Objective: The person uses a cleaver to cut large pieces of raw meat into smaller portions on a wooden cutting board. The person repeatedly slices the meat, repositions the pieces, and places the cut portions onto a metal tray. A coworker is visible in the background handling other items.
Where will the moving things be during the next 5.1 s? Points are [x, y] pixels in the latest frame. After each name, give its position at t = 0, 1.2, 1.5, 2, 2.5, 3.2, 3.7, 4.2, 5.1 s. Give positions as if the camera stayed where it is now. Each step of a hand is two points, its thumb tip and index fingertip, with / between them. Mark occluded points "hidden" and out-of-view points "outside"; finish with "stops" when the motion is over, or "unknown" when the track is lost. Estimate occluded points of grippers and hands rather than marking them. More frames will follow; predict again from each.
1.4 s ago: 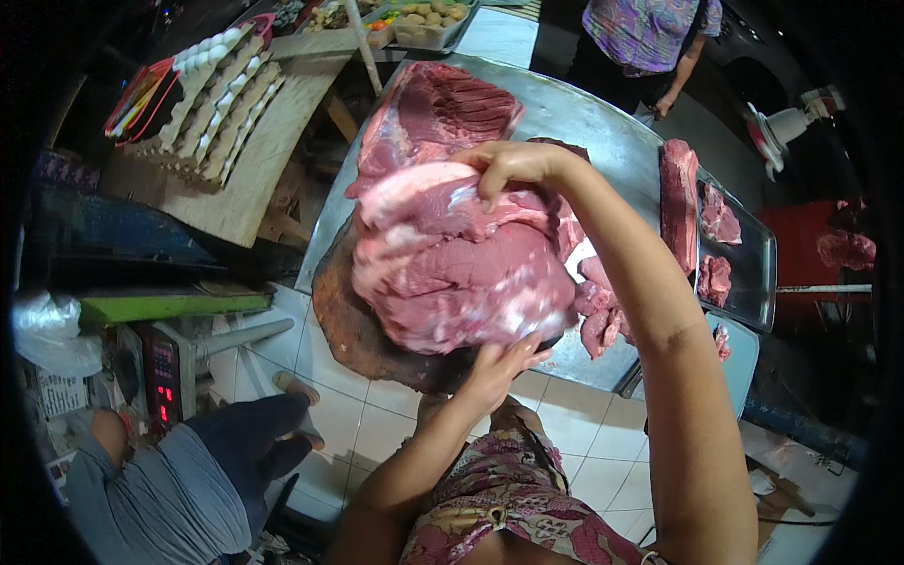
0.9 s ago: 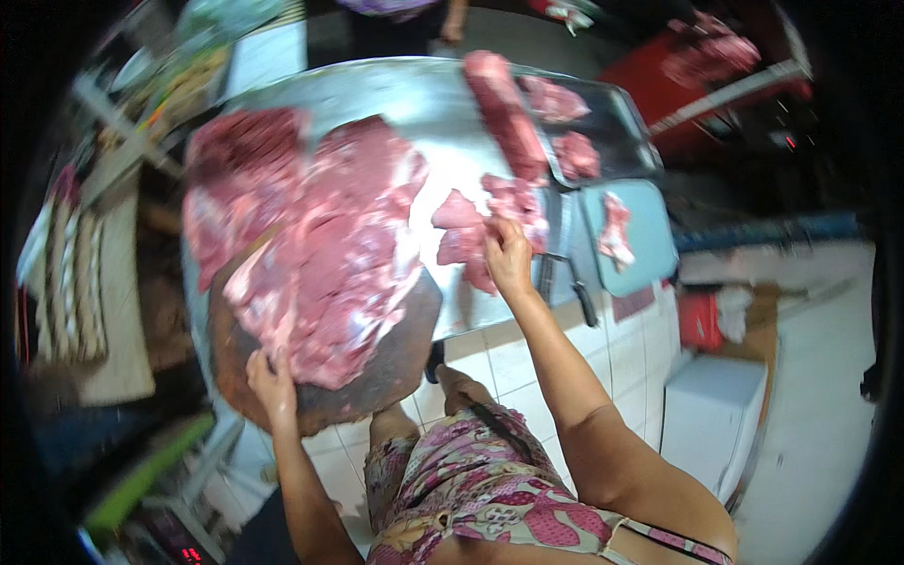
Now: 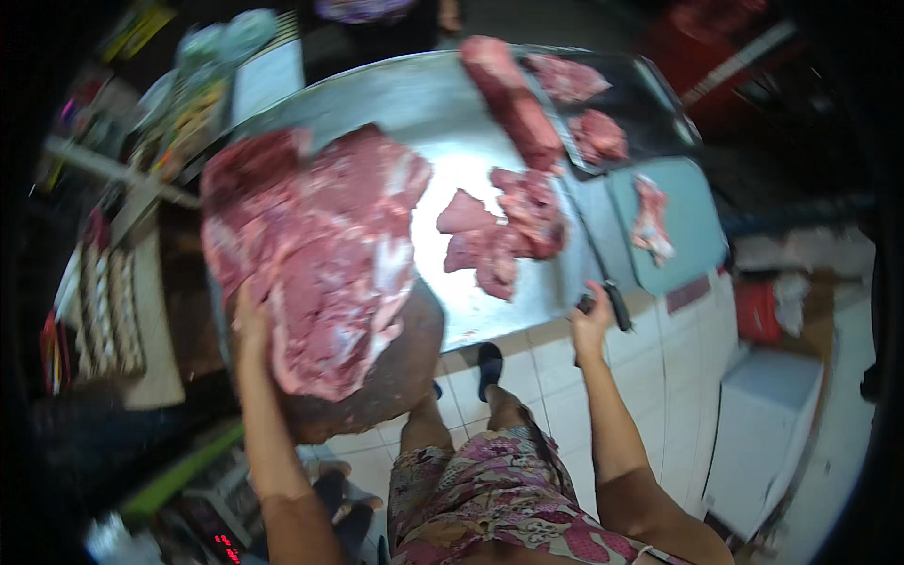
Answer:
cleaver: [579, 275] [690, 275] [550, 306] [560, 286] [691, 197] [617, 326] [654, 322] [612, 263] [499, 270]
black-handled honing steel: [593, 247] [618, 272] [562, 300] [505, 338] [590, 307] [616, 264] [574, 267] [586, 251] [586, 251]
left hand: [266, 298]/[256, 278] [586, 348]/[583, 325] [529, 380]/[516, 364] [464, 425]/[454, 408] [515, 389]/[508, 376] [554, 352]/[547, 333] [558, 347]/[546, 335] [526, 316]/[526, 297] [237, 265]/[239, 269]
right hand: [573, 311]/[585, 282] [674, 336]/[671, 342] [599, 345]/[602, 344] [592, 340]/[597, 340] [671, 277]/[670, 297] [622, 345]/[627, 351] [661, 361]/[662, 363] [623, 315]/[623, 322] [519, 331]/[524, 339]

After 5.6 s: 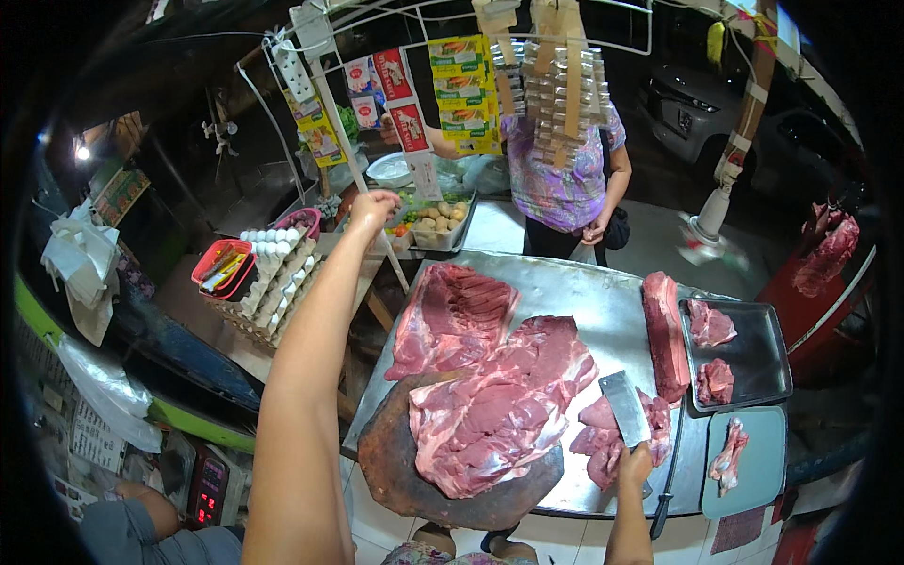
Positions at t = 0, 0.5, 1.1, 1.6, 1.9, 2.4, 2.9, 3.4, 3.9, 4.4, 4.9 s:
strip of blue and white seasoning sachets: [363, 93] [363, 93] [372, 113] [361, 111] [342, 74] [360, 102] [371, 102] [361, 89] [367, 99] stops
single blue and white seasoning sachet: hidden hidden hidden hidden hidden hidden hidden [393, 131] [383, 133] [366, 243] [545, 256]
left hand: [395, 200]/[400, 198] [358, 120]/[358, 107] [384, 147]/[389, 131] [368, 132]/[363, 107] [340, 88]/[361, 88] [360, 103]/[368, 101] [363, 65]/[377, 54] [378, 117]/[385, 113] [360, 122]/[372, 120] [386, 267]/[394, 264] [385, 436]/[374, 411]
right hand: [625, 448]/[637, 448] [491, 317]/[479, 296] [404, 161]/[414, 155] [371, 87]/[378, 89] [339, 26]/[342, 28] [378, 120]/[385, 119] [391, 111]/[387, 110] [366, 84]/[361, 81] [357, 101]/[354, 99] [395, 297]/[410, 279] [559, 266]/[560, 261]

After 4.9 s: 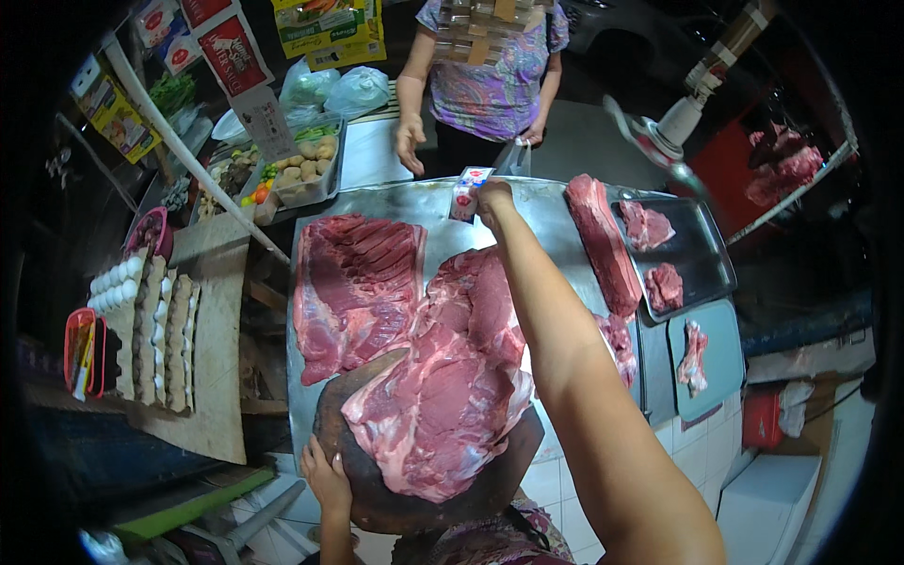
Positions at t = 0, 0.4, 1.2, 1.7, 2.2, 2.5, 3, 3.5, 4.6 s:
large slab of raw pork: [445, 381] [445, 381] [445, 381] [454, 399] [455, 428] [456, 461] [426, 519] [448, 440] [429, 363]
cleaver: [584, 338] [584, 338] [584, 338] [585, 342] [573, 411] [436, 475] [566, 533] [421, 479] [752, 443]
single blue and white seasoning sachet: [470, 194] [443, 188] [574, 266] [574, 266] hidden hidden hidden hidden hidden
left hand: [336, 455]/[310, 433] [339, 456]/[314, 438] [362, 433]/[333, 413] [393, 455]/[357, 448] [391, 463]/[371, 457] [396, 470]/[384, 455] [390, 480]/[386, 469] [405, 461]/[393, 453] [644, 432]/[634, 404]
right hand: [467, 188]/[467, 180] [458, 169]/[462, 161] [606, 466]/[607, 457] [602, 386]/[599, 358] [570, 454]/[567, 447] [480, 507]/[485, 504] [500, 562]/[493, 551] [464, 501]/[471, 499] [710, 465]/[707, 472]

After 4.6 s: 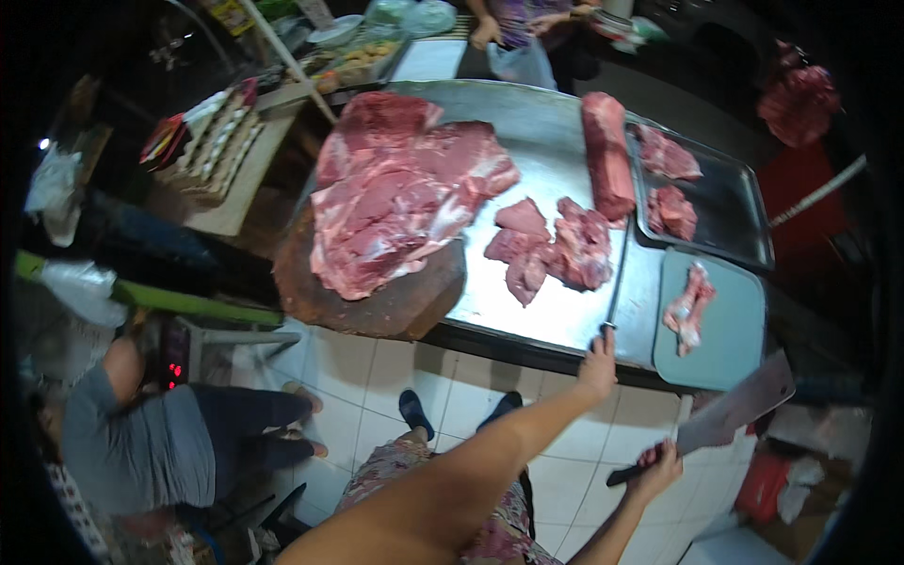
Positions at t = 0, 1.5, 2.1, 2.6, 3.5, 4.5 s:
cleaver: [727, 412] [588, 264] [742, 291] [617, 361] [381, 263] [339, 257]
black-handled honing steel: [616, 304] [487, 308] [591, 324] [582, 341] [600, 306] [600, 306]
left hand: [611, 372]/[606, 328] [401, 379]/[411, 356] [489, 375]/[506, 346] [518, 406]/[523, 385] [332, 265]/[323, 255] [348, 257]/[336, 242]
right hand: [669, 439]/[662, 448] [572, 357]/[574, 362] [660, 370]/[652, 377] [617, 417]/[619, 418] [412, 332]/[423, 340] [358, 308]/[369, 314]

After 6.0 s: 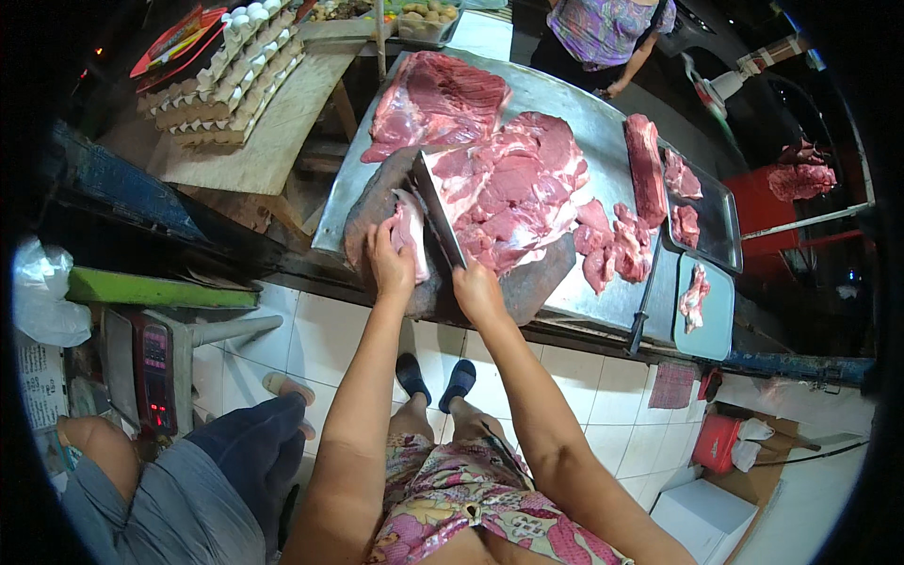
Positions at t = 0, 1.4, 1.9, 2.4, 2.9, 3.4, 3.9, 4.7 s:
large slab of raw pork: [511, 191] [483, 206] [518, 202] [519, 185] [521, 189] [521, 189] [531, 193] [539, 193]
cleaver: [439, 212] [572, 183] [498, 227] [458, 201] [437, 186] [494, 231] [490, 253] [661, 115]
slice of raw pork: hidden hidden hidden [440, 239] [441, 244] [421, 217] stops
left hand: [400, 245]/[392, 216] [451, 249]/[444, 235] [448, 238]/[446, 213] [440, 213]/[425, 191] [433, 214]/[422, 211] [446, 253]/[449, 244] [478, 250]/[466, 227] [444, 258]/[449, 238]
right hand: [460, 265]/[463, 269] [551, 288]/[546, 297] [514, 307]/[518, 313] [482, 254]/[486, 259] [457, 230]/[466, 239] [511, 289]/[511, 294] [507, 298]/[511, 307] [580, 229]/[570, 250]

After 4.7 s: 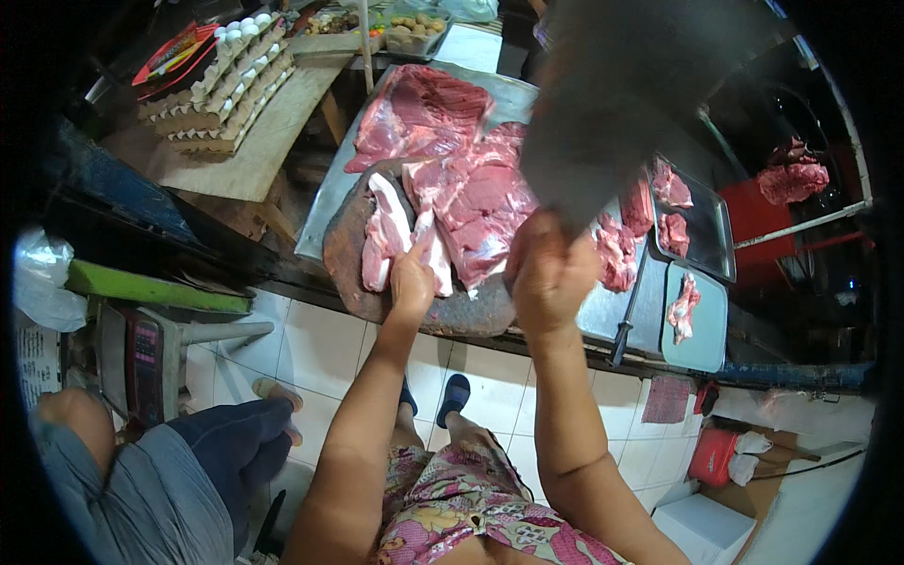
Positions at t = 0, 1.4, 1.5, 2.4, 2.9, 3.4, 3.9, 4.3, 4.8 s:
large slab of raw pork: [483, 201] [483, 201] [483, 201] [515, 201] [500, 207] [501, 192] stops
cleaver: [614, 106] [460, 257] [468, 261] [735, 267] [636, 153] [504, 202] [457, 214] [606, 82] [460, 151]
slice of raw pork: [432, 247] [417, 236] [419, 239] [416, 218] stops
left hand: [418, 266]/[424, 246] [372, 203]/[371, 204] [370, 217]/[363, 199] [455, 262]/[448, 240] [441, 250]/[427, 217] [435, 258]/[439, 229] [442, 238]/[434, 220] [436, 219]/[417, 207] [413, 223]/[412, 201]
right hand: [532, 228]/[524, 251] [481, 309]/[486, 319] [488, 317]/[492, 326] [637, 268]/[602, 275] [571, 269]/[558, 273] [526, 289]/[527, 291] [475, 266]/[480, 272] [533, 178]/[520, 197] [491, 238]/[493, 243]

